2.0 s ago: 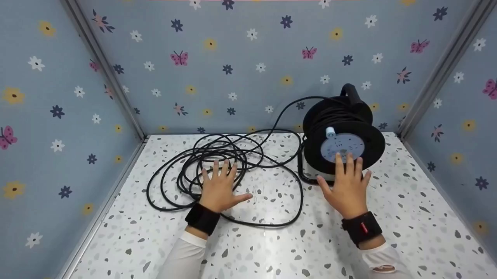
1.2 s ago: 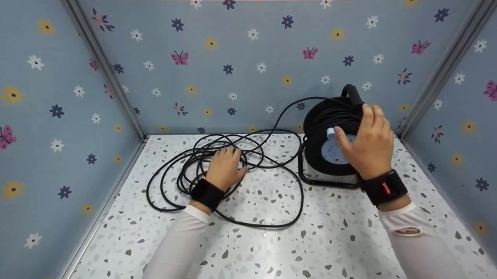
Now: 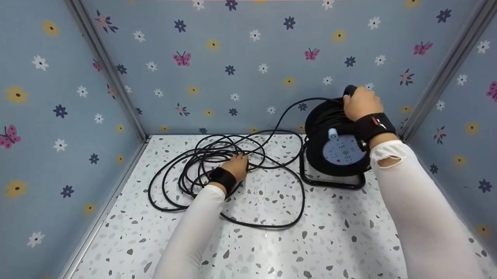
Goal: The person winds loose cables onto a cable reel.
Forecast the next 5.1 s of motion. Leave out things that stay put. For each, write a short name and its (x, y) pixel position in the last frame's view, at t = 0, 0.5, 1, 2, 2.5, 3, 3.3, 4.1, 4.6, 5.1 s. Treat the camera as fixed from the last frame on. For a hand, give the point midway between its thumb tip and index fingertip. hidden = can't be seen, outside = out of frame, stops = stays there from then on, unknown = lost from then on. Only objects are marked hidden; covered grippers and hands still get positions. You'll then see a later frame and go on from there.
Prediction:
black cable reel: (340, 139) (343, 142) (349, 149) (354, 152) (357, 153) (358, 152) (358, 153) (362, 152) stops
left hand: (241, 158) (242, 158) (240, 164) (199, 143) (224, 176) (238, 159) (197, 133) (170, 141) (160, 146) (183, 152)
right hand: (345, 91) (350, 95) (354, 100) (368, 110) (372, 111) (372, 111) (374, 105) (344, 166) (366, 153) (393, 147)

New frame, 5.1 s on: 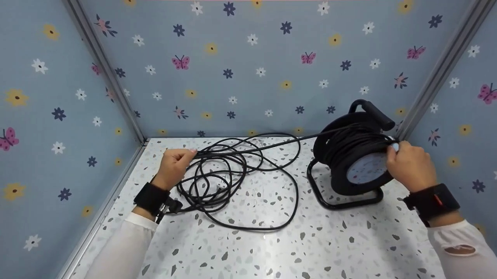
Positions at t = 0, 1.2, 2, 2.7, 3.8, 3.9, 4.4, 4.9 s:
left hand: (182, 154) (234, 162) (272, 165) (295, 168) (241, 211) (231, 209) (193, 152) (158, 151)
right hand: (388, 148) (392, 177) (359, 192) (342, 192) stops

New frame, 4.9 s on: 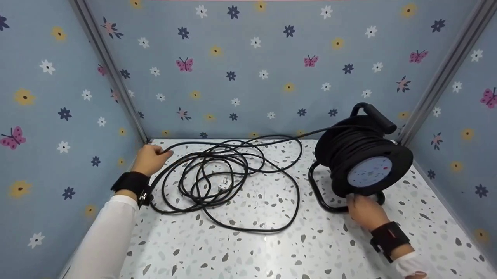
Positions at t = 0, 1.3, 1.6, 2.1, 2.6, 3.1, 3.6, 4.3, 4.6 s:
left hand: (161, 151) (149, 168) (161, 173) (183, 182) (206, 181) (228, 179) (247, 174) (273, 172) (290, 171)
right hand: (343, 196) (331, 192) (331, 187) (336, 175) (354, 160) (378, 150) (399, 153) (402, 167) unknown

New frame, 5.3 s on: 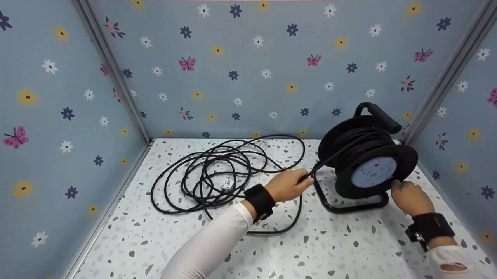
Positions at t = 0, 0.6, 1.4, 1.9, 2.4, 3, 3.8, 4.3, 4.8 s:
left hand: (301, 178) (246, 196) (202, 123) (213, 184) (189, 157) (170, 142) (168, 168) (183, 175) (198, 179)
right hand: (391, 185) (385, 188) (381, 190) (379, 191) (378, 191) (375, 193) (349, 197) (338, 193) (336, 184)

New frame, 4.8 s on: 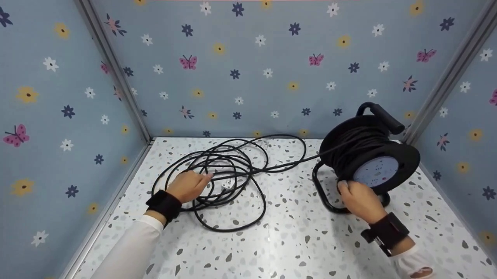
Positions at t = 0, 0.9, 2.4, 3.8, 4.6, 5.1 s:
left hand: (199, 178) (227, 178) (291, 176) (234, 160) (221, 152) (254, 177)
right hand: (338, 184) (358, 164) (409, 163) (402, 177) (387, 188) (361, 195)

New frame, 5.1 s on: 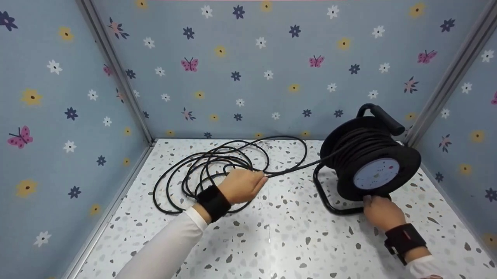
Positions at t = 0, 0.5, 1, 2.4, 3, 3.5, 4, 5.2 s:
left hand: (255, 179) (275, 184) (234, 182) (188, 163) (196, 176) (194, 178) (186, 182) (184, 185)
right hand: (362, 197) (344, 198) (343, 197) (339, 193) (344, 175) (371, 159) (392, 153) (410, 166)

